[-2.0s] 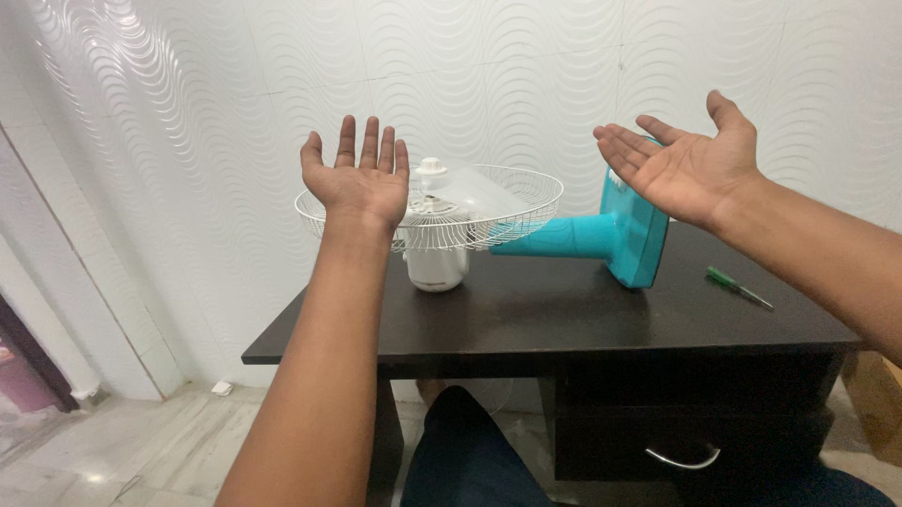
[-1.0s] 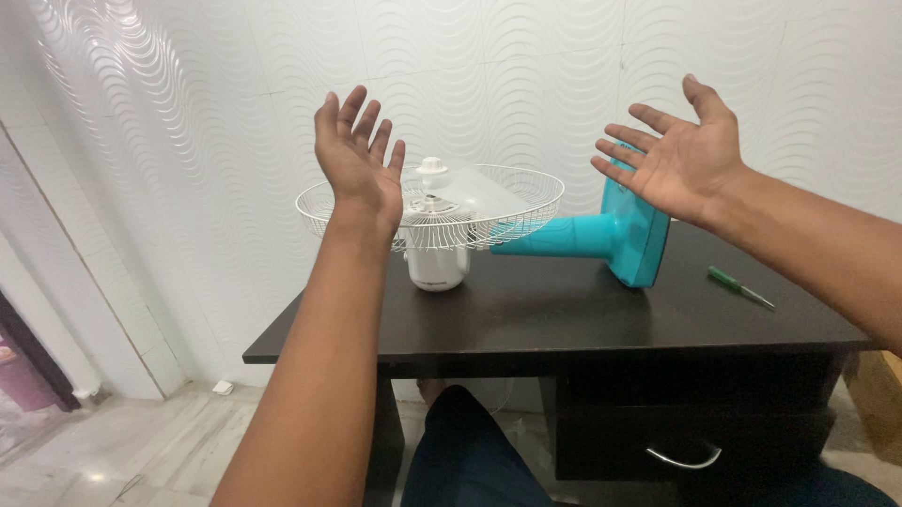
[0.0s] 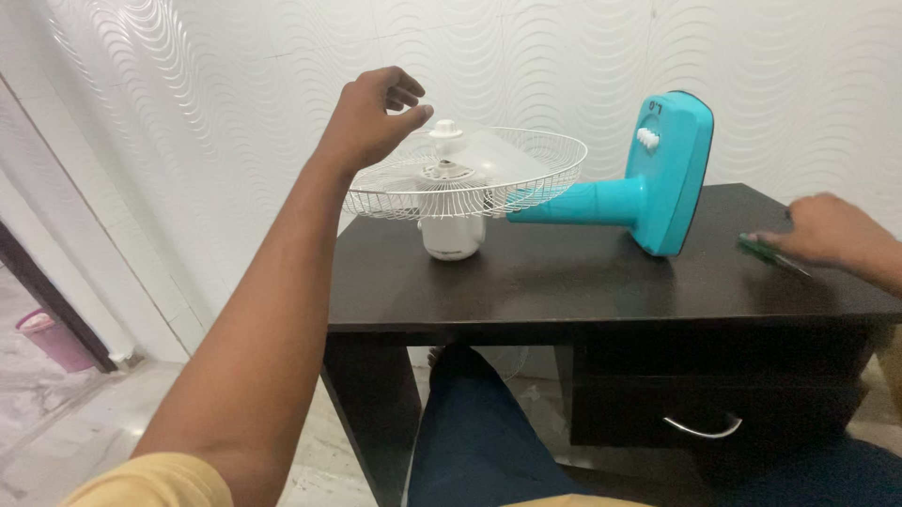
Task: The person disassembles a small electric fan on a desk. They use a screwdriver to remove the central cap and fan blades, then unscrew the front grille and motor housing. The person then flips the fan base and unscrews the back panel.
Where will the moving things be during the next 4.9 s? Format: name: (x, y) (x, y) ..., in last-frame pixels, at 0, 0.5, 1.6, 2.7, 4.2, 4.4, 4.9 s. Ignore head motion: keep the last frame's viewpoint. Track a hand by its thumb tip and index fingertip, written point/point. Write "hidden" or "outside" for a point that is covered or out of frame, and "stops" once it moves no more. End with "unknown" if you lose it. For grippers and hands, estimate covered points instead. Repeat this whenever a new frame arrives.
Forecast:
teal table fan with white wire grille: (561, 206) (561, 206) (554, 216) (560, 217) (561, 204) (555, 224) (556, 215)
green-handled screwdriver: (769, 253) (820, 46) (504, 147) (472, 140) (466, 158) (463, 163) (470, 162)
white round blade cap: (445, 130) (445, 130) (445, 130) (470, 156) (468, 151) stops
translucent three-blade fan rotor: (451, 154) (456, 145) (470, 179) (466, 180) (460, 178) (457, 182) (464, 182)
left hand: (428, 111)/(416, 95) (451, 157)/(434, 106) (487, 211)/(469, 132) (484, 211)/(463, 155) (486, 194)/(464, 133) (480, 209)/(456, 141) (486, 208)/(463, 136)
right hand: (757, 237)/(798, 233) (786, 73)/(791, 60) (485, 181)/(497, 144) (463, 169)/(493, 157) (461, 163)/(483, 149) (450, 173)/(469, 144) (470, 172)/(487, 158)

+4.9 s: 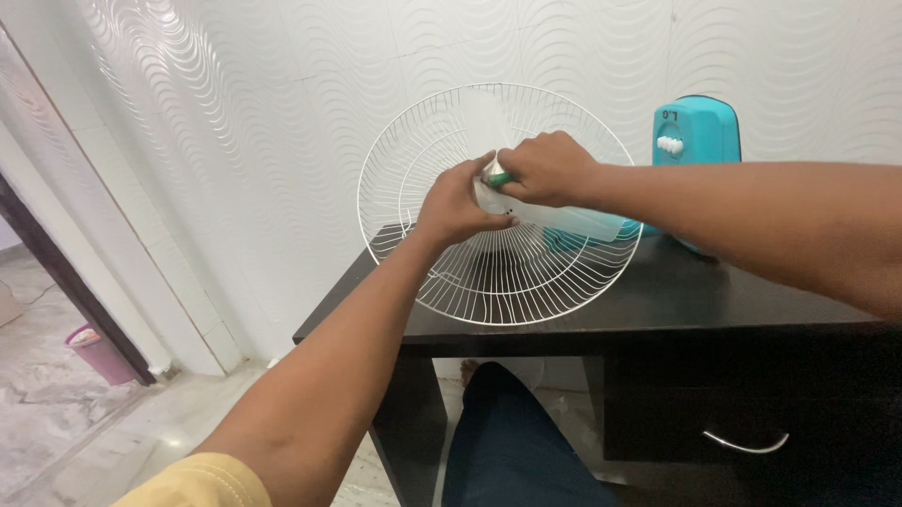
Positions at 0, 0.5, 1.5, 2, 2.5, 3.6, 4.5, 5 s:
teal table fan with white wire grille: (589, 230) (601, 210) (594, 217) stops
green-handled screwdriver: (500, 179) (532, 189) (517, 203) (518, 199) (515, 201) (508, 206) (513, 222) (509, 223)
left hand: (516, 224)/(491, 152) (508, 205)/(474, 170) (502, 218)/(476, 171) (500, 216)/(471, 168) (501, 215)/(478, 163) (495, 220)/(471, 170) (492, 225)/(475, 165) (491, 228)/(473, 166)
right hand: (499, 188)/(515, 173) (503, 203)/(504, 162) (498, 218)/(498, 164) (500, 216)/(502, 160) (500, 214)/(502, 169) (496, 221)/(494, 166) (504, 237)/(496, 180) (500, 239)/(495, 184)

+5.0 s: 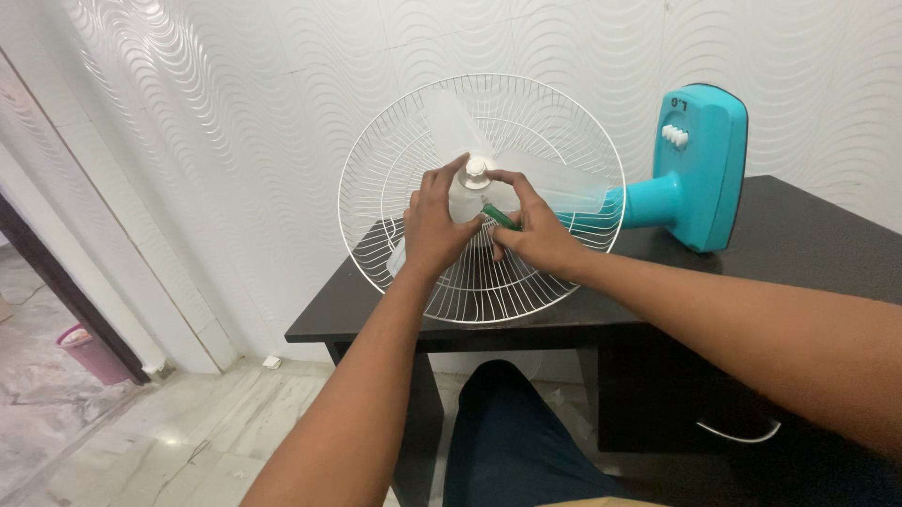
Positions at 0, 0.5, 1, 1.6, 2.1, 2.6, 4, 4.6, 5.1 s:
green-handled screwdriver: (502, 217) (496, 205) (495, 204) (495, 202) (494, 200) (495, 198) (494, 193) stops
right hand: (493, 233)/(487, 177) (485, 219)/(485, 169) (484, 217)/(483, 173) (484, 216)/(482, 175) (485, 216)/(483, 174) (485, 213)/(480, 173) (484, 208)/(476, 161) (485, 205)/(480, 166) (480, 206)/(483, 172)

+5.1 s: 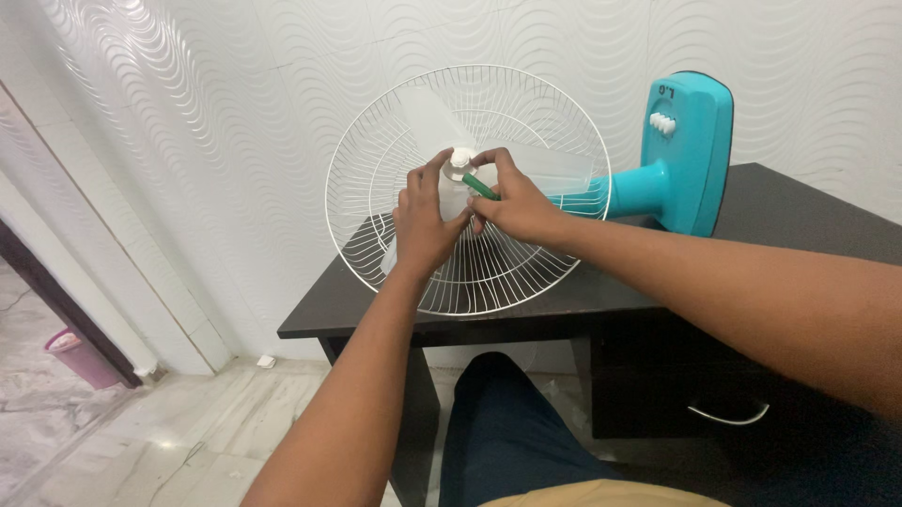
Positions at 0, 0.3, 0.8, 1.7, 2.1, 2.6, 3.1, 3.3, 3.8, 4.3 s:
green-handled screwdriver: (482, 187) (480, 185) (484, 174) (511, 233) (501, 276) (496, 278) (495, 277) (498, 276) (505, 245) (582, 80)
white round blade cap: (461, 161) (459, 160) (464, 157) (512, 239) (500, 266) (495, 268) (494, 266) (498, 266) hidden hidden
translucent three-blade fan rotor: (455, 187) (456, 188) (455, 186) (467, 171) (476, 160) (479, 160) (480, 155) (480, 152) (452, 118) (503, 103)
left hand: (474, 214)/(447, 155) (477, 209)/(443, 162) (475, 215)/(452, 149) (458, 168)/(420, 149) (483, 164)/(469, 169) (479, 156)/(459, 168) (479, 155)/(472, 160) (478, 153)/(468, 156) (443, 114)/(433, 127) (464, 92)/(481, 93)
right hand: (472, 201)/(474, 168) (471, 198)/(468, 155) (469, 185)/(476, 144) (508, 257)/(509, 224) (506, 294)/(496, 262) (502, 296)/(490, 262) (499, 294)/(498, 264) (497, 294)/(500, 266) (494, 261)/(479, 255) (533, 96)/(536, 107)

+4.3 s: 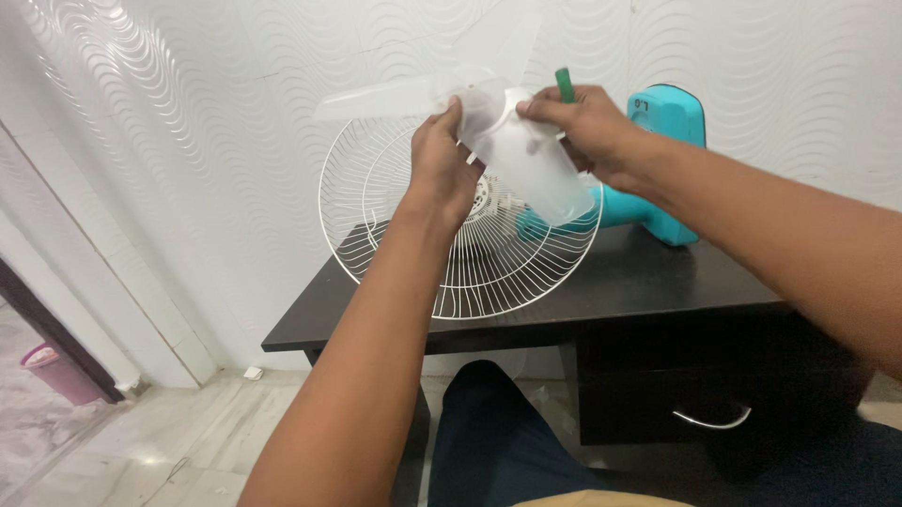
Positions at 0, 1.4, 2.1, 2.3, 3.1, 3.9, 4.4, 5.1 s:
teal table fan with white wire grille: (567, 218) (571, 213) (569, 218) (566, 220) (517, 218) (507, 214) (509, 214) (527, 225)
green-handled screwdriver: (567, 90) (842, 160) (761, 227) (751, 197) hidden (630, 206) (617, 208) (567, 249)
translucent three-blade fan rotor: (490, 113) (793, 235) stops
white grille lock nut: hidden (470, 192) (468, 198) (414, 203) (414, 203) (414, 203) (414, 203) (439, 208)
left hand: (453, 102)/(470, 103) (494, 197)/(490, 179) (488, 201)/(482, 186) (411, 196)/(394, 166) (284, 238)/(305, 237) (300, 257)/(299, 242) (333, 223)/(288, 173) (442, 233)/(430, 198)
right hand: (520, 106)/(523, 116) (810, 198)/(830, 197) (751, 249)/(763, 228) (734, 230)/(749, 195) (597, 194)/(617, 179) (597, 222)/(611, 217) (591, 200)/(604, 210) (558, 268)/(582, 221)

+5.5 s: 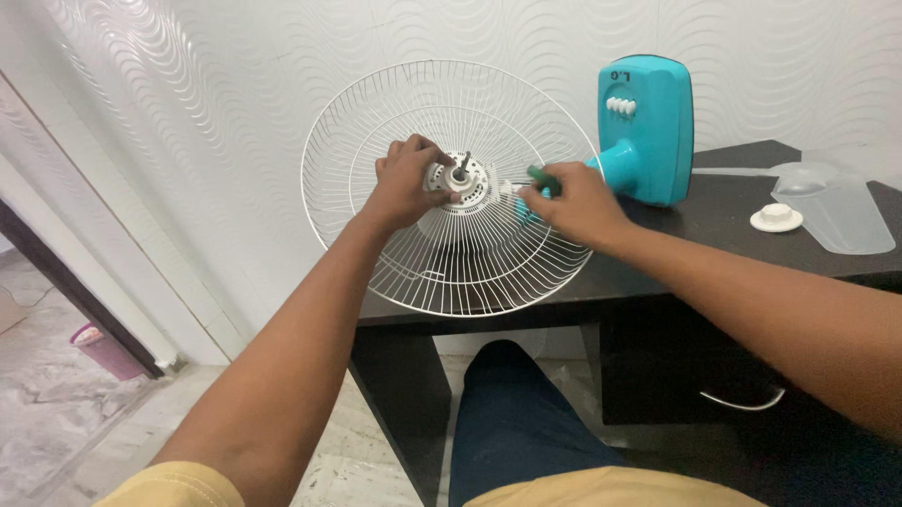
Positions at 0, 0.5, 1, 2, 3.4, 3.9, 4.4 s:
teal table fan with white wire grille: (533, 201) (557, 186) (563, 186) (566, 182) (558, 188) stops
green-handled screwdriver: (544, 179) (488, 195) (492, 200) (490, 201) (489, 206) stops
left hand: (459, 206)/(451, 169) (463, 204)/(445, 168) (482, 196)/(445, 173) (445, 186)/(469, 153) (441, 188)/(473, 164) (429, 186)/(472, 160) (439, 190)/(443, 167)
right hand: (523, 196)/(537, 195) (466, 226)/(478, 179) (474, 227)/(492, 173) (473, 225)/(476, 188) (470, 226)/(471, 193) (469, 232)/(469, 199) (470, 228)/(478, 185)

